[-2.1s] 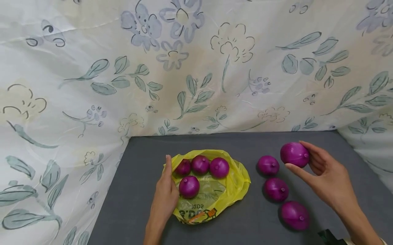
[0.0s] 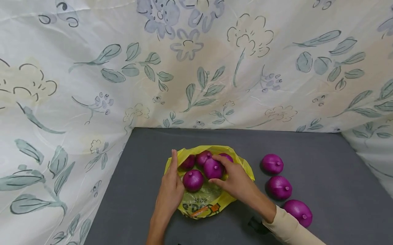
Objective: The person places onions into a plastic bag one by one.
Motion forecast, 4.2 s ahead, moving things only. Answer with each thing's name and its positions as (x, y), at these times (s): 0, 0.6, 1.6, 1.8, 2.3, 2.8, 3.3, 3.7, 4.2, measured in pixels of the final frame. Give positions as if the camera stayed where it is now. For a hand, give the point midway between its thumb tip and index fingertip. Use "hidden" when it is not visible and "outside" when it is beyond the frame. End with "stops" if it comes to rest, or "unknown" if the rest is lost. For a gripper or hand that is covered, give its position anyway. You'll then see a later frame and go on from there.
purple onion: (214, 169) (210, 177) stops
right hand: (212, 169) (209, 177) (265, 155) (289, 153) (377, 183) unknown

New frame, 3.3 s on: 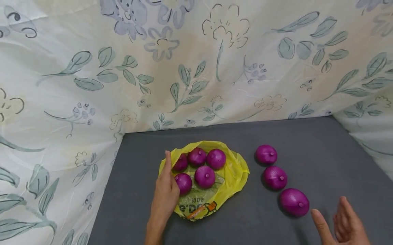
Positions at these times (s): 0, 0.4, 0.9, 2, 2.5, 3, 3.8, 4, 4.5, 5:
purple onion: (294, 202) (294, 202) (293, 202) (302, 181) (286, 157) (265, 145) (231, 153) (229, 157) (222, 169) (217, 174)

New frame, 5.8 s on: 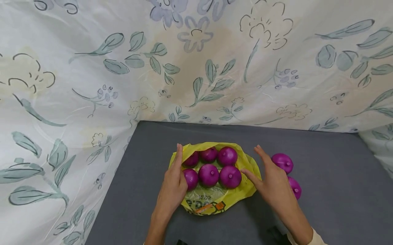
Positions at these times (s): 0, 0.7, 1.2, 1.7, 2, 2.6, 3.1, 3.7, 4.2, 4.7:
purple onion: (295, 189) (295, 189) (295, 189) (295, 189) (295, 189) (295, 189) (292, 188) (291, 185) (286, 175) (267, 160)
right hand: (250, 160) (308, 151) (371, 179) (380, 203) (356, 202) (308, 187) (295, 185) (291, 182) (283, 171) (263, 157)

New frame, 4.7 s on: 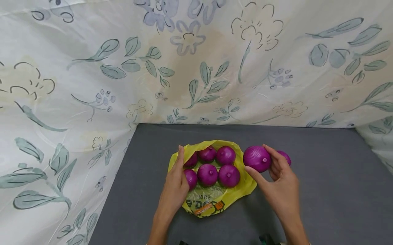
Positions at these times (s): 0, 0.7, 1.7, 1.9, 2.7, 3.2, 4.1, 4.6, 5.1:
purple onion: (257, 159) (224, 153) (200, 189) (198, 194) (196, 198) stops
purple onion: (284, 159) (284, 159) (284, 159) (284, 159) (284, 159) (284, 159) (284, 159) (284, 159) (277, 161)
right hand: (258, 156) (223, 154) (196, 192) (194, 195) (218, 162) (299, 125) (334, 145) (300, 151) (285, 155)

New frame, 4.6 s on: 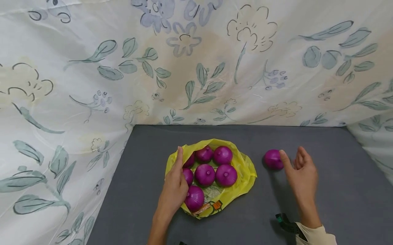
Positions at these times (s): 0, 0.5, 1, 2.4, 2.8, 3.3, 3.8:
purple onion: (274, 159) (274, 159) (271, 158) (250, 151) (231, 162) (221, 173) hidden
right hand: (295, 149) (281, 154) (276, 154) (248, 148) (229, 160) (216, 174) unknown

